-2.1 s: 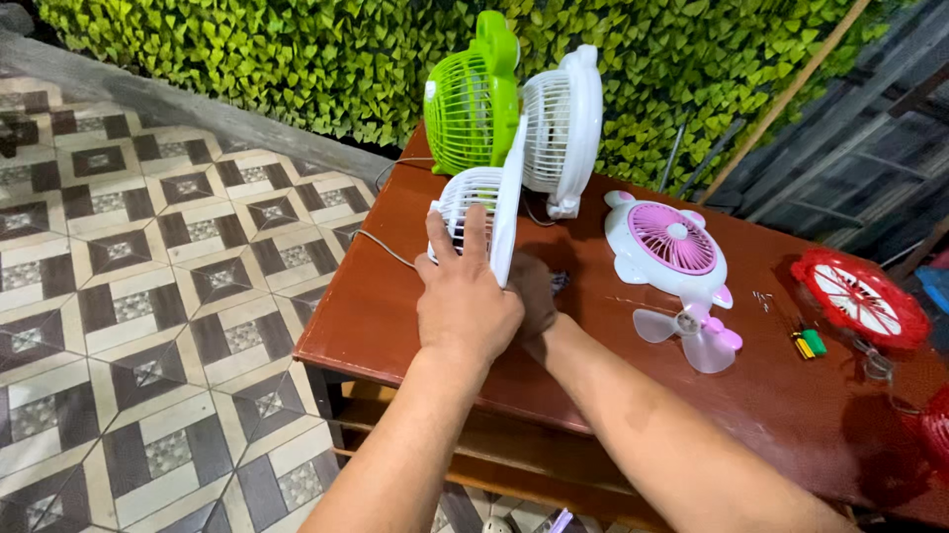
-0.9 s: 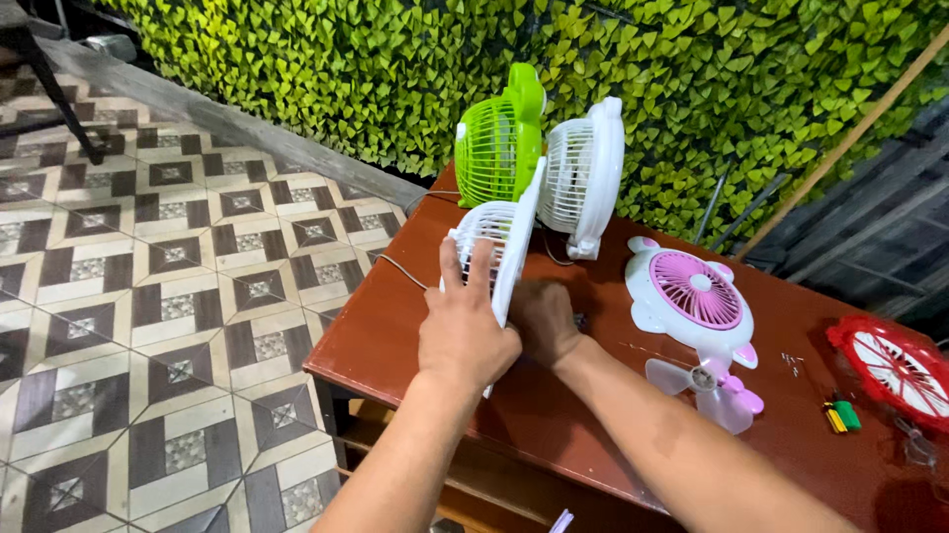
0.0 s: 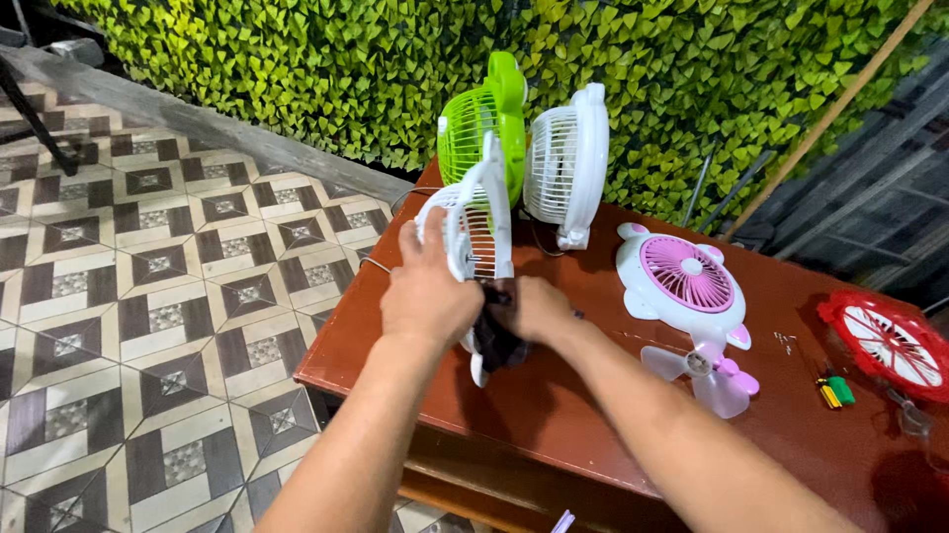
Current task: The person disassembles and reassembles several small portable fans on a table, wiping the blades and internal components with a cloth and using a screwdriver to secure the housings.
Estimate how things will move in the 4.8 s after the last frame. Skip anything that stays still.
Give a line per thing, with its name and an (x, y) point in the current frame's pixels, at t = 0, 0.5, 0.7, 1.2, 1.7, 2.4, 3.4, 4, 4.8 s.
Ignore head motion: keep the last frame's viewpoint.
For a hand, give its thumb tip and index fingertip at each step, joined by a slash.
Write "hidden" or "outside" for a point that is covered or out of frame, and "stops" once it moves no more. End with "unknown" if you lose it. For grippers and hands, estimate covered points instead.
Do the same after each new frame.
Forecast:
white rear fan housing with motor: (472, 246) (471, 244) (469, 246) (424, 256) (414, 285) (406, 280) stops
purple plaid cloth: (500, 329) (499, 340) (501, 326) (532, 319) (544, 328) (544, 328) (544, 328) (544, 328) (616, 299)
translucent three-blade fan propeller: (698, 366) (698, 366) (698, 366) (698, 366) (698, 366) (707, 386) (913, 376) (576, 284) (691, 269)
left hand: (469, 283)/(434, 207) (487, 282)/(437, 206) (471, 278)/(432, 201) (409, 273)/(395, 234) (413, 342)/(401, 324) (392, 345)/(375, 325) (597, 326)/(593, 302) (455, 235)/(514, 240) (574, 278)/(575, 261)
right hand: (492, 309)/(494, 296) (480, 314)/(480, 296) (505, 299)/(501, 288) (558, 320)/(550, 298) (655, 376)/(640, 342) (696, 377)/(664, 346) (683, 318)/(678, 287) (561, 307)/(555, 277) (622, 282)/(622, 257)

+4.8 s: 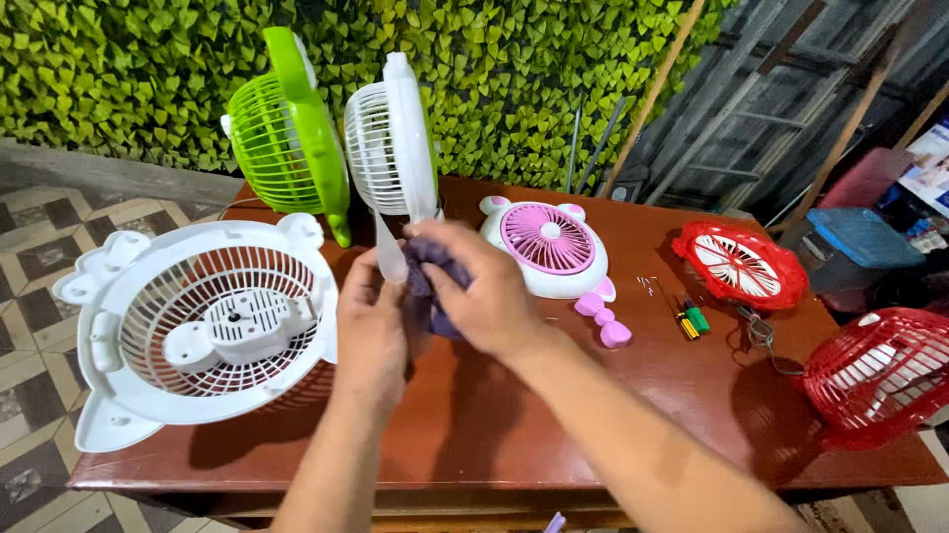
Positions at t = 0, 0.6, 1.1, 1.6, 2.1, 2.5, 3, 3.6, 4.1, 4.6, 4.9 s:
purple plaid cloth: (437, 284) (463, 314) (458, 343) (428, 339) (438, 333) (436, 334) (427, 326) (410, 336) (427, 354) (438, 349) (450, 385)
translucent three-blade fan propeller: (393, 264) (440, 246) (392, 259) (293, 332) (347, 304) (337, 304) (308, 284) (325, 306) (366, 310) (402, 302) (422, 304)
left hand: (394, 269)/(397, 250) (415, 246)/(413, 233) (398, 239)/(392, 217) (367, 290)/(338, 263) (387, 285)/(364, 257) (376, 273)/(354, 239) (368, 262)/(336, 229) (359, 271)/(348, 274) (372, 287)/(377, 294) (386, 287)/(392, 294) (412, 294)/(415, 302)
right hand: (435, 266)/(428, 239) (435, 261)/(444, 244) (417, 236)/(414, 219) (387, 276)/(362, 244) (397, 249)/(374, 245) (402, 248)/(381, 246) (417, 216)/(398, 193) (390, 223)/(389, 217) (407, 219)/(412, 229) (422, 217)/(423, 222) (424, 224)/(428, 227)

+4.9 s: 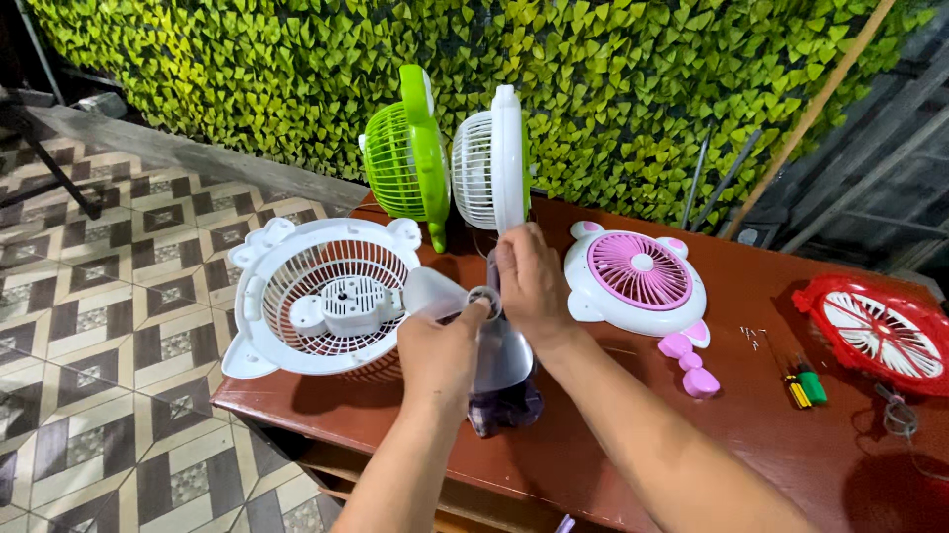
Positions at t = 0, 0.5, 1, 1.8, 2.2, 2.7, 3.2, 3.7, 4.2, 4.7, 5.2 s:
purple plaid cloth: (507, 397) (513, 365) (518, 382) (499, 375) (486, 393) (489, 387) (487, 377) (491, 378) (490, 373) (512, 357) (498, 392)
translucent three-blade fan propeller: (480, 305) (478, 306) (470, 276) (457, 291) (457, 284) (463, 283) (457, 262) (461, 262) (444, 262) (482, 283) (487, 265)
left hand: (484, 303)/(485, 311) (481, 299)/(485, 308) (504, 272)/(486, 240) (468, 293)/(470, 317) (467, 286)/(473, 311) (468, 280)/(477, 308) (459, 255)/(471, 281) (465, 258)/(480, 279) (432, 249)/(464, 259) (479, 270)/(490, 296) (532, 325)/(473, 231)
right hand: (505, 240)/(508, 243) (520, 250)/(516, 257) (516, 292)/(520, 298) (477, 247)/(483, 213) (463, 261)/(472, 243) (476, 231)/(481, 223) (488, 200)/(490, 199) (480, 245)/(486, 230) (476, 285)/(476, 267) (549, 208)/(531, 200) (519, 225)/(506, 222)

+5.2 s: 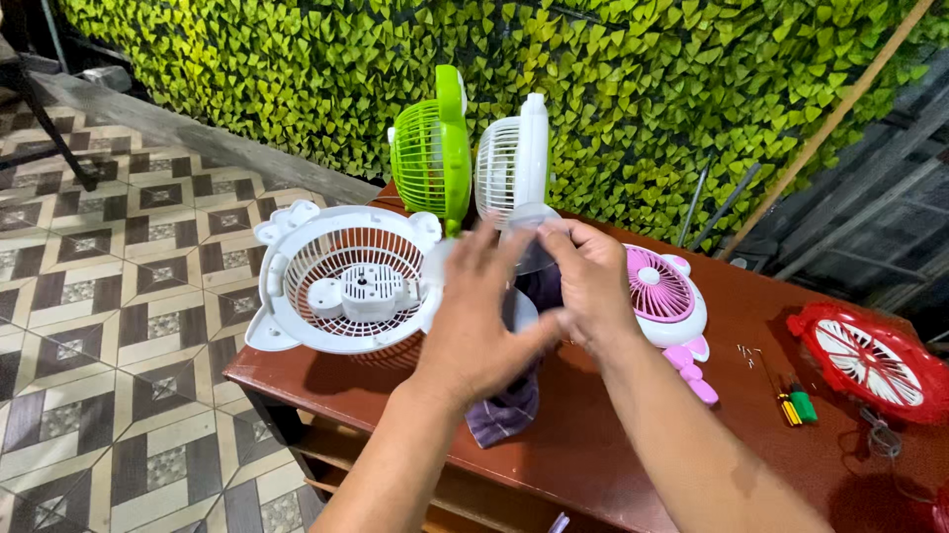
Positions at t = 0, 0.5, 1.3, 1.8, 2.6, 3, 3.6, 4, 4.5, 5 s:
translucent three-blade fan propeller: (512, 266) (500, 281) (488, 302) (454, 267) (454, 278) (414, 269) (354, 275) stops
left hand: (558, 323)/(510, 230) (476, 249)/(502, 254) (450, 279)/(481, 275) (450, 267)/(450, 254) (457, 264)/(455, 256) (411, 258)/(410, 248) (287, 252)/(336, 266) (336, 259)/(362, 262) (368, 285)/(358, 273) (368, 285)/(343, 278)
right hand: (547, 230)/(533, 227) (533, 235)/(537, 209) (522, 245)/(517, 216) (483, 304)/(485, 279) (522, 316)/(524, 284) (438, 285)/(429, 242) (378, 282)/(374, 256) (373, 294)/(362, 262) (379, 296)/(367, 264) (376, 300)/(365, 270)

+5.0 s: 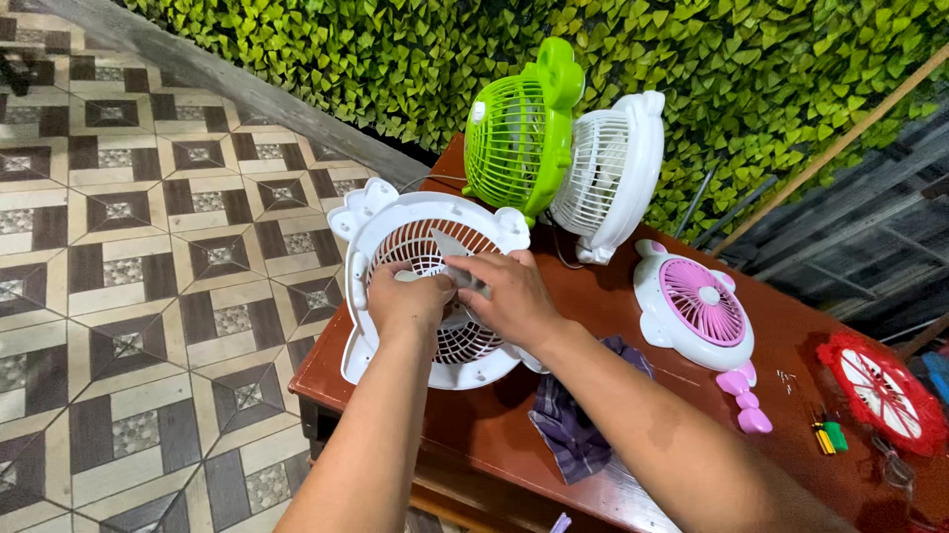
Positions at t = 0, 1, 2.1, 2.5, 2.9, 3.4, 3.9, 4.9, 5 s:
purple plaid cloth: (581, 415) (581, 415) (562, 406) (664, 362) (589, 362) (555, 356) (567, 360) (584, 365) (584, 365)
translucent three-blade fan propeller: (448, 271) (456, 277) (444, 302) stops
white and pink front fan cover: (697, 306) (697, 306) (697, 306) (697, 306) (697, 306) (697, 306) (697, 306) (714, 316) (721, 315)
left hand: (448, 281)/(411, 266) (457, 284)/(427, 281) (633, 420)/(631, 361) (694, 282)/(689, 258) (641, 354)/(646, 341) (632, 381)/(611, 353) (635, 373)/(610, 343) (696, 312)/(645, 297) (706, 308)/(657, 293)
right hand: (456, 299)/(447, 263) (478, 304)/(475, 251) (734, 425)/(740, 385) (726, 394)/(725, 376) (647, 378)/(651, 374) (734, 382)/(736, 378) (771, 395)/(771, 389) (744, 345)/(766, 338) (748, 349)/(777, 337)

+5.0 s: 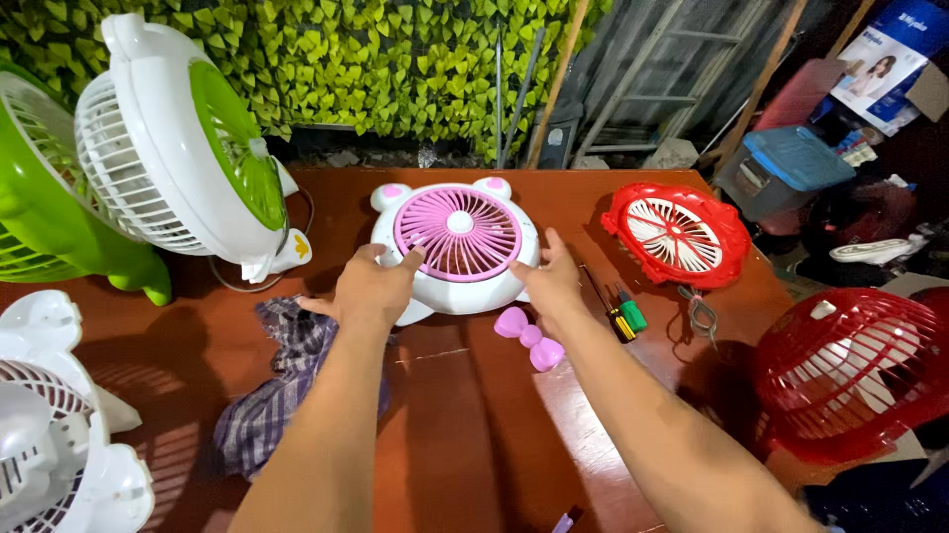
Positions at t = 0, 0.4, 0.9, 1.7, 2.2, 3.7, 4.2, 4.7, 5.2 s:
white and pink front fan cover: (457, 243) (414, 217) (7, 385) outside outside outside outside outside outside
left hand: (422, 251)/(380, 250) (312, 238)/(288, 216) outside outside outside outside outside outside outside
right hand: (512, 262)/(548, 228) (536, 233)/(529, 198) (216, 327)/(212, 289) (147, 354)/(146, 311) (25, 311)/(60, 286) (80, 382)/(118, 356) (100, 390)/(132, 383) (98, 357)/(137, 354) (66, 358)/(109, 352)

